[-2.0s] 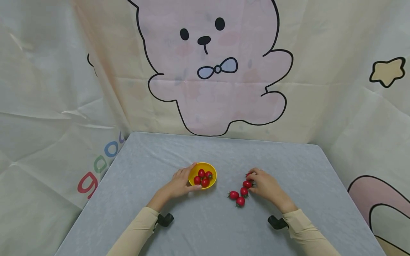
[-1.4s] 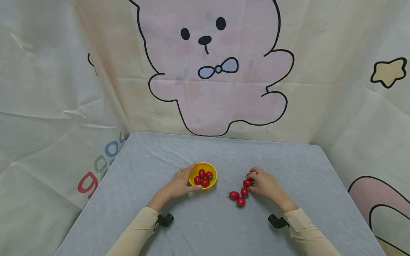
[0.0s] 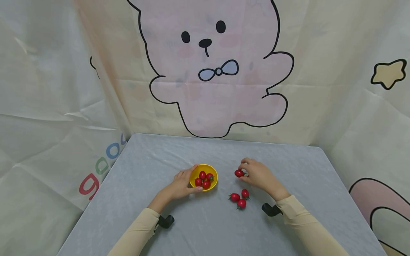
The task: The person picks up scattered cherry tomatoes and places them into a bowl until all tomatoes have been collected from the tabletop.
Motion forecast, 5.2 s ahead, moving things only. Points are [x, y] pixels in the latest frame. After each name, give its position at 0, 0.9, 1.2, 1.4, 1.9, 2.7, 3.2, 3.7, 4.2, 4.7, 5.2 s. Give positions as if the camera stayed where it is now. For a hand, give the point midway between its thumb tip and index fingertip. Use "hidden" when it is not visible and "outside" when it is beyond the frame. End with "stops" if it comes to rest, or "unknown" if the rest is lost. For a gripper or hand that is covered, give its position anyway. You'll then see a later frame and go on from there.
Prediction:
red cherry tomato: [239, 174] [227, 169] [223, 169] [220, 170] [216, 171] [214, 174] [213, 175] [212, 175] [209, 176] [204, 179] [204, 179]
right hand: [243, 177] [230, 173] [225, 173] [223, 173] [219, 174] [216, 177] [215, 178] [213, 178] [210, 179] [207, 179] [211, 179]

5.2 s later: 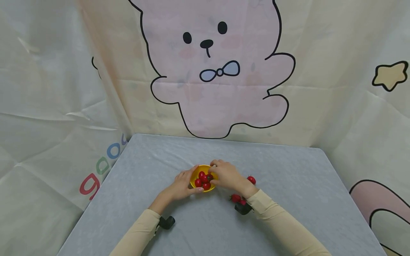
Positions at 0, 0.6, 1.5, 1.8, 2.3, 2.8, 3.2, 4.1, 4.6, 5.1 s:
red cherry tomato: [251, 181] hidden hidden hidden [255, 183] [260, 184] [263, 185] [265, 186] [268, 187] [268, 184]
right hand: [212, 180] [221, 179] [243, 186] [246, 186] [253, 187] [260, 188] [262, 188] [265, 190] [270, 191] [269, 188]

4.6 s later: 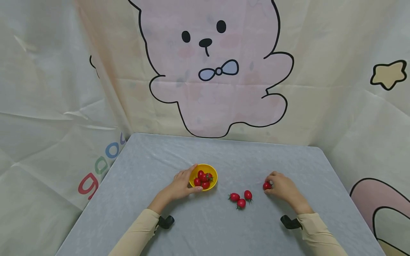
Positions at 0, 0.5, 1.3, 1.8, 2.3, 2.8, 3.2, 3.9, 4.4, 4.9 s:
red cherry tomato: [267, 186] [267, 183] [252, 178] [241, 178] [232, 174] [223, 173] [218, 173] [215, 171] [211, 169] [206, 170]
right hand: [269, 190] [268, 187] [254, 182] [243, 182] [233, 178] [224, 177] [219, 177] [214, 175] [211, 172] [209, 172]

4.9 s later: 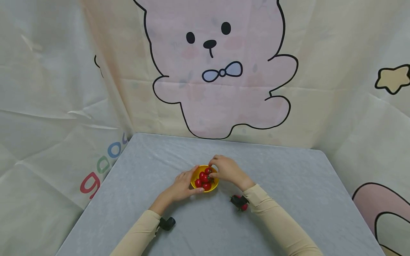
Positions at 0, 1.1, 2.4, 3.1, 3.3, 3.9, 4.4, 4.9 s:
right hand: [212, 173] [219, 177] [235, 192] [239, 199] [239, 201] [239, 203] [238, 202] [238, 198]

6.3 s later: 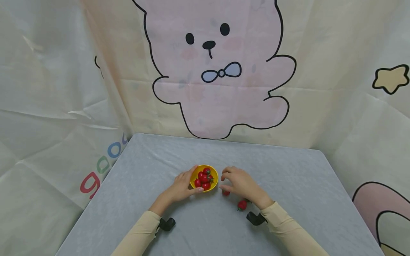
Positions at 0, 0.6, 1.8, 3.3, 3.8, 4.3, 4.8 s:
red cherry tomato: [226, 193] [226, 193] [228, 195] [222, 176] [214, 179] [212, 182] [211, 184]
right hand: [224, 187] [228, 194] [229, 198] [223, 180] [215, 182] stops

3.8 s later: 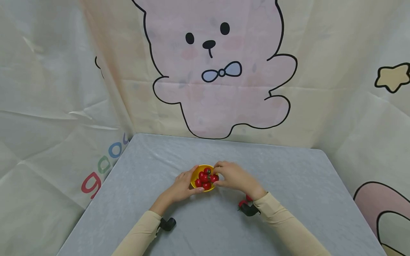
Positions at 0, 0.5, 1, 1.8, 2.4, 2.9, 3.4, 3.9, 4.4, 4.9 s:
red cherry tomato: [249, 198] [249, 198] [249, 198] [249, 198] [249, 198] [250, 197] [249, 197] [246, 195] [244, 193] [242, 192]
right hand: [216, 182] [216, 184] [218, 184] [239, 188] [253, 196] [254, 200] [252, 201] [250, 199] [248, 196] [245, 195]

